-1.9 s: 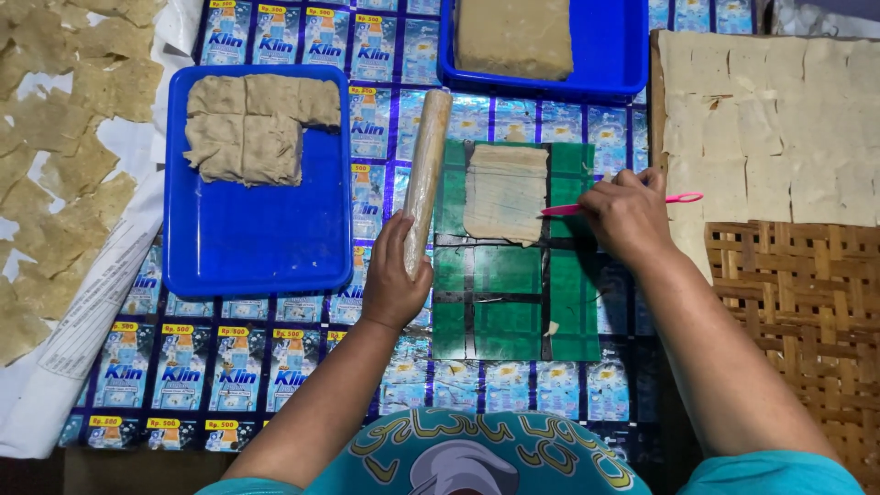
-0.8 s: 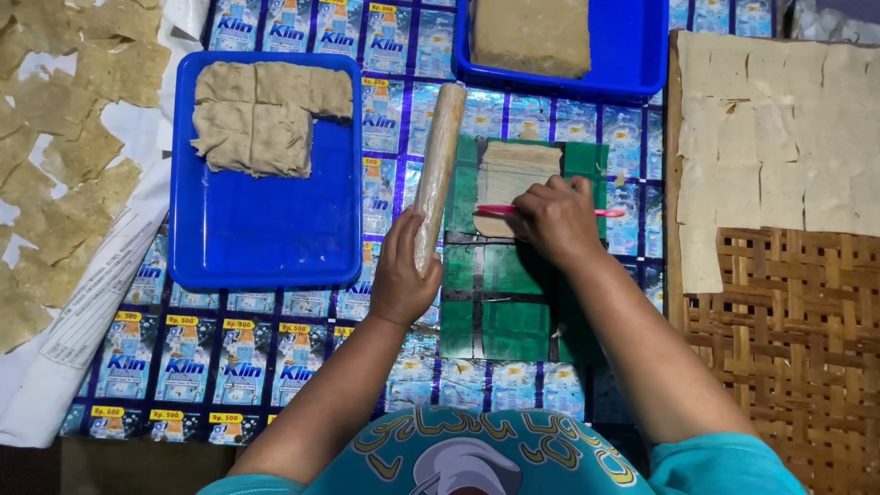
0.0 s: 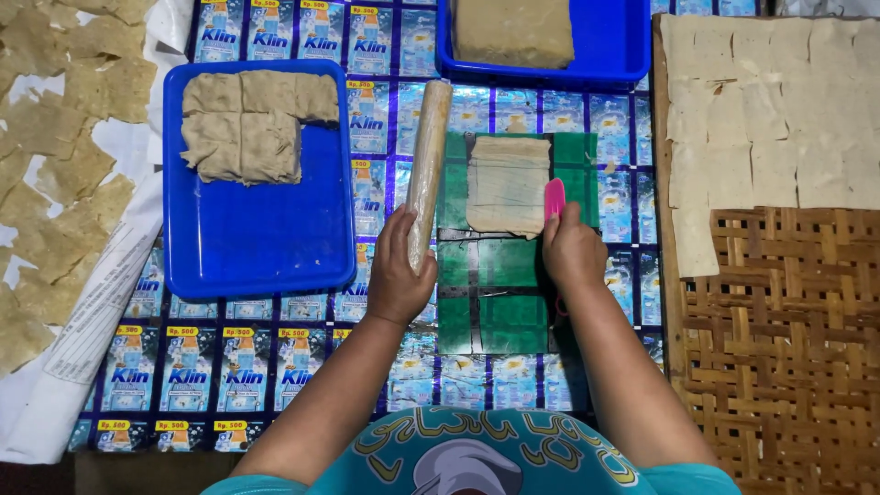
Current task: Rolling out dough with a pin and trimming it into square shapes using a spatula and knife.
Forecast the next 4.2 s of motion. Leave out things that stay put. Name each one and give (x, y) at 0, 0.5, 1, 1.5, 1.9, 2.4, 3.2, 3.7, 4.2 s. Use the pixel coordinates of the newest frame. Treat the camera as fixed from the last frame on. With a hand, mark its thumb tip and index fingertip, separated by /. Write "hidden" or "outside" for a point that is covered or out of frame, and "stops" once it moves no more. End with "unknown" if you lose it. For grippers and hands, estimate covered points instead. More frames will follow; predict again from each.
pink plastic spatula: (558, 247) (560, 240) (525, 240) (502, 222) (502, 262) (552, 195) (542, 219) (617, 259) (623, 202)
right hand: (553, 218)/(566, 222) (551, 209)/(563, 216) (514, 212)/(525, 218) (489, 194)/(501, 199) (486, 233)/(498, 236) (533, 210)/(529, 194) (525, 225)/(521, 219) (594, 249)/(576, 235) (613, 194)/(604, 185)

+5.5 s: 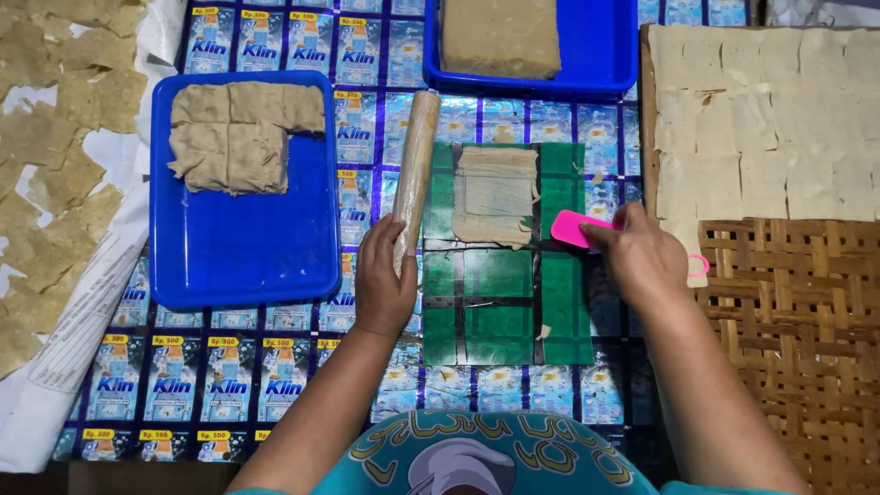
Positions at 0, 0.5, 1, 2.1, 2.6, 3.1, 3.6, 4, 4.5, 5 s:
plastic-wrapped rolling pin: (413, 187) (390, 185) stops
pink plastic spatula: (628, 245) (604, 232) (595, 195) (590, 234) stops
thin cut dough square: hidden hidden hidden (491, 199) (581, 276) (740, 259) (735, 233) (734, 247) (736, 251) (726, 252)
left hand: (408, 252)/(404, 224) (506, 233)/(501, 188) (511, 198)/(508, 185) (465, 173)/(457, 173) (555, 269)/(548, 279) (591, 326)/(586, 324) (600, 330)/(595, 326) stops
right hand: (613, 251)/(597, 242) (591, 229)/(562, 231) (574, 190)/(557, 195) (549, 199)/(518, 202) (622, 287)/(620, 277) (782, 280)/(789, 264) (765, 265)/(783, 253) (767, 282)/(779, 270) (780, 291)/(781, 280) (782, 310)/(807, 299)

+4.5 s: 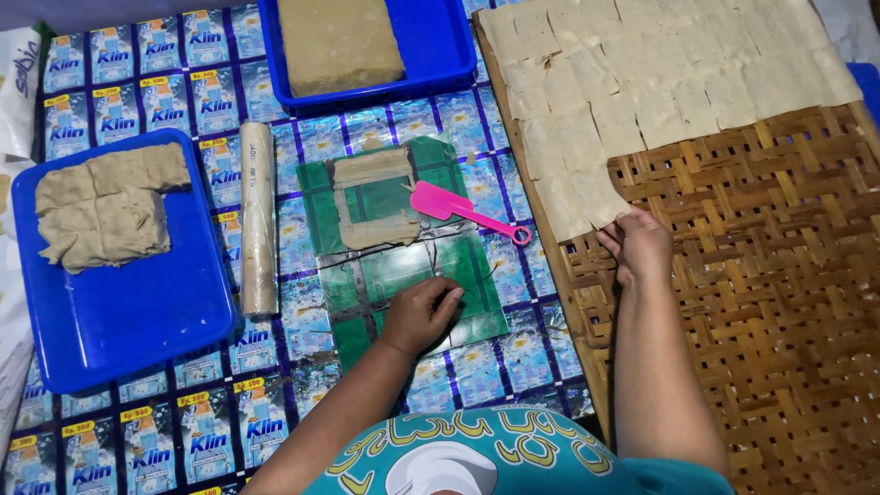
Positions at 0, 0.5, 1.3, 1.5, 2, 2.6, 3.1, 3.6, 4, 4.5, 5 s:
plastic-wrapped rolling pin: (257, 217) (257, 217) (257, 217) (257, 217) (257, 217) (257, 217) (257, 217) (257, 217) (257, 217) (257, 217) (240, 221)
pink plastic spatula: (470, 214) (470, 214) (499, 205) (487, 194) (483, 186) (417, 222) (409, 236) (388, 206) (419, 186) (412, 183) (383, 211)
flattened sheet of dough: (377, 199) (377, 199) (377, 199) (377, 199) (377, 199) (365, 201) (359, 183) (358, 175) stops
left hand: (458, 293)/(457, 293) (458, 296)/(457, 294) (441, 293)/(442, 294) (410, 293)/(411, 290) (332, 312)/(322, 279) (330, 310)/(317, 277) (326, 308)/(313, 275) (325, 305)/(314, 273) (326, 305)/(316, 273) (290, 282)/(280, 250) (252, 270)/(206, 234)
right hand: (625, 218)/(627, 208) (627, 233)/(647, 218) (489, 212)/(464, 205) (466, 204)/(451, 203) (454, 203)/(442, 204) (388, 236)/(374, 233) (392, 240)/(383, 236) (365, 208)/(373, 208) (394, 192)/(407, 190) (381, 173)/(402, 188) (349, 201)/(377, 214)

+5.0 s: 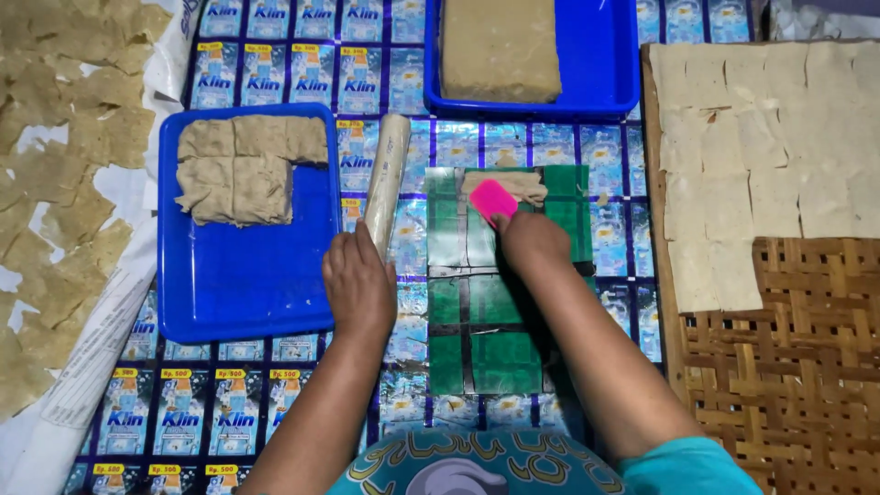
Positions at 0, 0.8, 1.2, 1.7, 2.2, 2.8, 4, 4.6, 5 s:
plastic-wrapped rolling pin: (378, 209) (470, 207) (497, 181) (490, 175) (486, 185) (485, 205) (489, 198) (489, 223) (497, 243)
pink plastic spatula: (524, 234) (464, 299) stops
flattened sheet of dough: (505, 187) (498, 177) (498, 177) (492, 175) (487, 174) (485, 187) (489, 211) (490, 204) (502, 209)
left hand: (388, 266)/(361, 225) (430, 256)/(431, 205) (480, 187)/(480, 150) (437, 140)/(424, 86) (437, 157)/(420, 110) (433, 167)/(429, 115) (438, 147)/(421, 103) (447, 213)/(439, 181) (456, 268)/(450, 228)
right hand: (500, 219)/(517, 235) (558, 171)/(556, 156) (544, 145)/(562, 152) (542, 135)/(544, 129) (534, 150)/(538, 145) (526, 160)/(527, 120) (519, 135)/(532, 92) (522, 205)/(543, 167) (534, 263)/(565, 220)

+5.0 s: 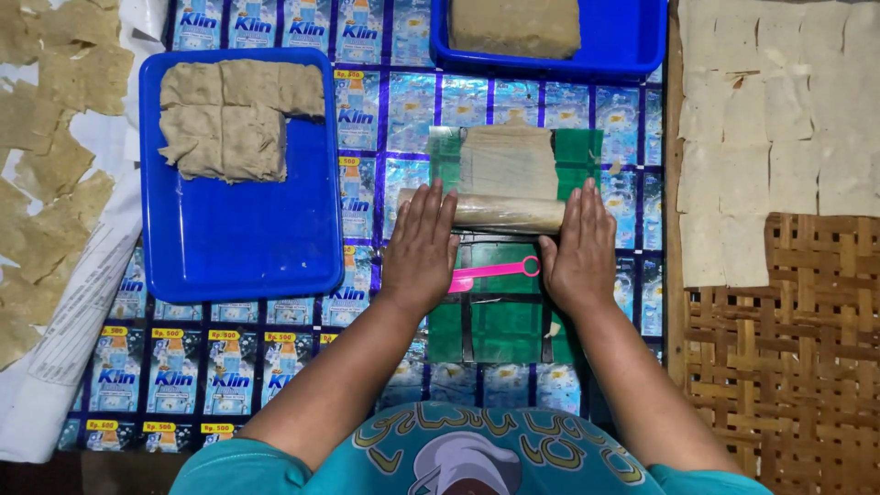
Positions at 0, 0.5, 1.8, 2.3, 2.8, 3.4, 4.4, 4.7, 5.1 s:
plastic-wrapped rolling pin: (500, 213) (500, 170) (504, 232) (489, 216) (387, 184) (389, 189) stops
pink plastic spatula: (476, 272) (476, 272) (476, 272) (476, 301) (503, 289) (648, 204) (628, 170) (606, 170) (574, 167)
left hand: (457, 237)/(453, 194) (467, 154)/(453, 116) (458, 275)/(458, 231) (451, 257)/(426, 223) (390, 247)/(364, 231) (404, 268)/(376, 229) (405, 265)/(385, 230) stops
right hand: (539, 235)/(574, 190) (538, 152)/(569, 109) (542, 263)/(551, 222) (458, 324)/(457, 294) (512, 315)/(495, 285) (620, 187)/(619, 185) (599, 179)/(601, 178) (576, 178)/(582, 176) (542, 178)/(545, 175)

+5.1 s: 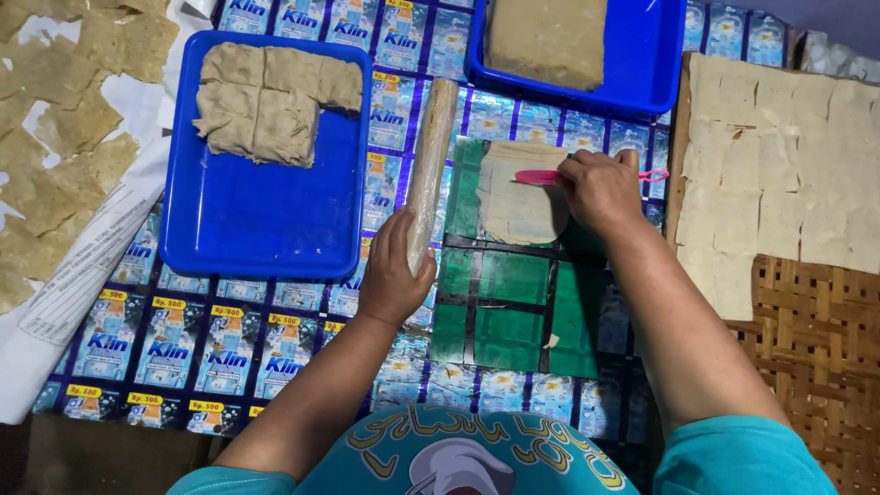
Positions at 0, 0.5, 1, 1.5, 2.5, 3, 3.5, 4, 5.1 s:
pink plastic spatula: (591, 176) (582, 178) (644, 227) (632, 225) (548, 218) (581, 285) (557, 299) (560, 266) (491, 289)
right hand: (562, 182)/(565, 180) (553, 185)/(557, 180) (615, 227)/(614, 232) (605, 223)/(607, 231) (517, 223)/(525, 221) (572, 268)/(584, 278) (550, 285)/(561, 290) (554, 246)/(565, 252) (484, 273)/(494, 274)

